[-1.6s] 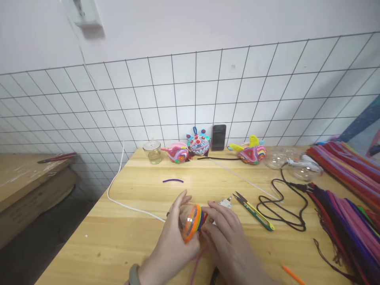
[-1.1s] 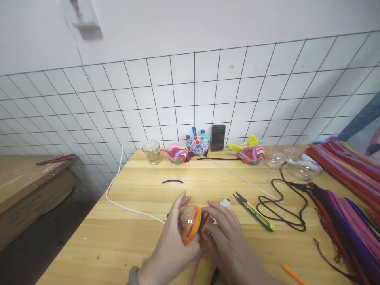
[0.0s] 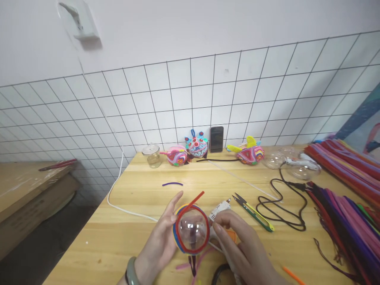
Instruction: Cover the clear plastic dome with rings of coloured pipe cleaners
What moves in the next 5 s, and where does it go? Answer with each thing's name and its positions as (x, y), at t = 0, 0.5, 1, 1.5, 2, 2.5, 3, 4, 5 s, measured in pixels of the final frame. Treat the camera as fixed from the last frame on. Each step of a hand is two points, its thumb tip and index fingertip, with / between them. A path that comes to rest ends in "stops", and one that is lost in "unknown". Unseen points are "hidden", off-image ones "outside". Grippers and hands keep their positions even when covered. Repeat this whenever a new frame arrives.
clear plastic dome with rainbow pipe cleaner rings: (192, 230) (194, 229) (197, 230) (200, 229) (184, 213) (166, 199) (162, 198) (170, 199) (166, 198)
left hand: (180, 215)/(181, 194) (183, 217)/(183, 195) (188, 216)/(183, 196) (185, 220)/(189, 197) (177, 202)/(181, 200) (154, 191)/(169, 190) (156, 194)/(167, 191) (165, 197)/(173, 194) (160, 194)/(168, 192)
right hand: (216, 226)/(215, 237) (199, 253)/(195, 226) (204, 242)/(204, 216) (205, 244)/(205, 212) (214, 229)/(213, 203) (216, 222)/(219, 230) (219, 226)/(236, 249) (258, 199)/(259, 207) (229, 229)/(220, 223)

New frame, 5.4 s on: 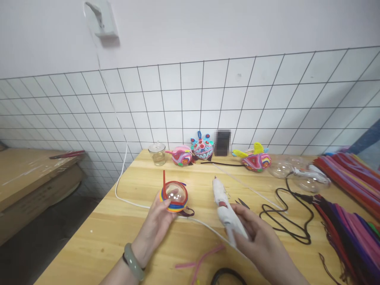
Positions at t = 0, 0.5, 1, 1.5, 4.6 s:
clear plastic dome with rainbow pipe cleaner rings: (175, 196) (183, 207) (201, 233) (203, 239) (190, 217)
white hot glue gun: (227, 213) (235, 217) (245, 210) (243, 216) hidden
left hand: (174, 198)/(174, 187) (182, 212)/(179, 191) (208, 257)/(205, 215) (205, 267)/(205, 220) (185, 221)/(184, 188)
right hand: (226, 227)/(222, 211) (234, 230)/(224, 225) (223, 228)/(225, 215) (219, 232)/(222, 226) unknown

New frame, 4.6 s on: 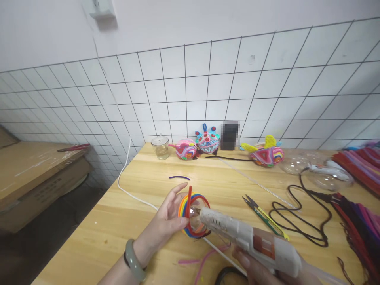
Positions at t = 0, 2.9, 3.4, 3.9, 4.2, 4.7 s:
white hot glue gun: hidden hidden hidden (252, 222) (235, 209) (226, 201)

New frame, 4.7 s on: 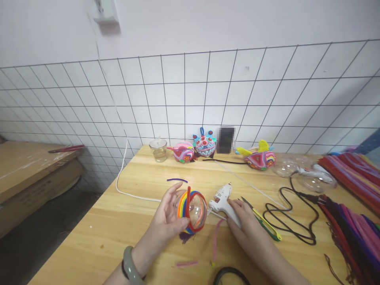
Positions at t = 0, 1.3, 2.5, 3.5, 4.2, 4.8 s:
clear plastic dome with rainbow pipe cleaner rings: (192, 211) (207, 234) (209, 237) (209, 240) stops
left hand: (189, 218)/(182, 184) (207, 259)/(205, 207) (209, 261)/(202, 204) (209, 259)/(206, 202) (207, 250)/(206, 203) (200, 242)/(207, 203)
right hand: (232, 215)/(227, 201) (227, 231)/(224, 232) (220, 227)/(222, 236) (219, 232)/(223, 235) (214, 233)/(219, 238) (213, 234)/(206, 226)

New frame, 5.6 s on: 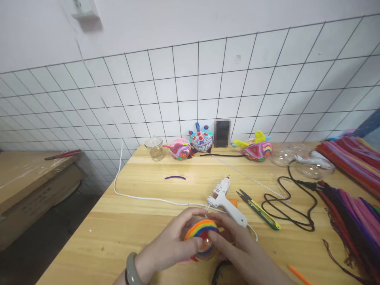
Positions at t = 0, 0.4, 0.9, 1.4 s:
clear plastic dome with rainbow pipe cleaner rings: (201, 237) (199, 230) (194, 221) (192, 218)
left hand: (209, 242)/(213, 216) (196, 225)/(200, 205) (187, 212)/(193, 198) (183, 209)/(190, 195)
right hand: (207, 229)/(199, 218) (220, 211)/(211, 209) (228, 208)/(226, 198) (236, 212)/(226, 196)

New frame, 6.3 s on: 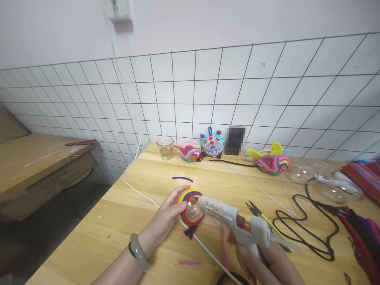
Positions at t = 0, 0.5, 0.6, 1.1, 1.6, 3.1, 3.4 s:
clear plastic dome with rainbow pipe cleaner rings: (192, 207) (191, 206) (191, 205) (194, 211) (198, 218) (203, 226) (203, 227)
white hot glue gun: hidden (248, 208) (252, 205) (229, 208) (224, 210) (222, 205) (222, 205)
left hand: (189, 202)/(191, 188) (188, 200)/(189, 186) (188, 200)/(189, 186) (192, 207)/(193, 191) (202, 224)/(200, 198) (209, 231)/(208, 206) (209, 232)/(208, 206)

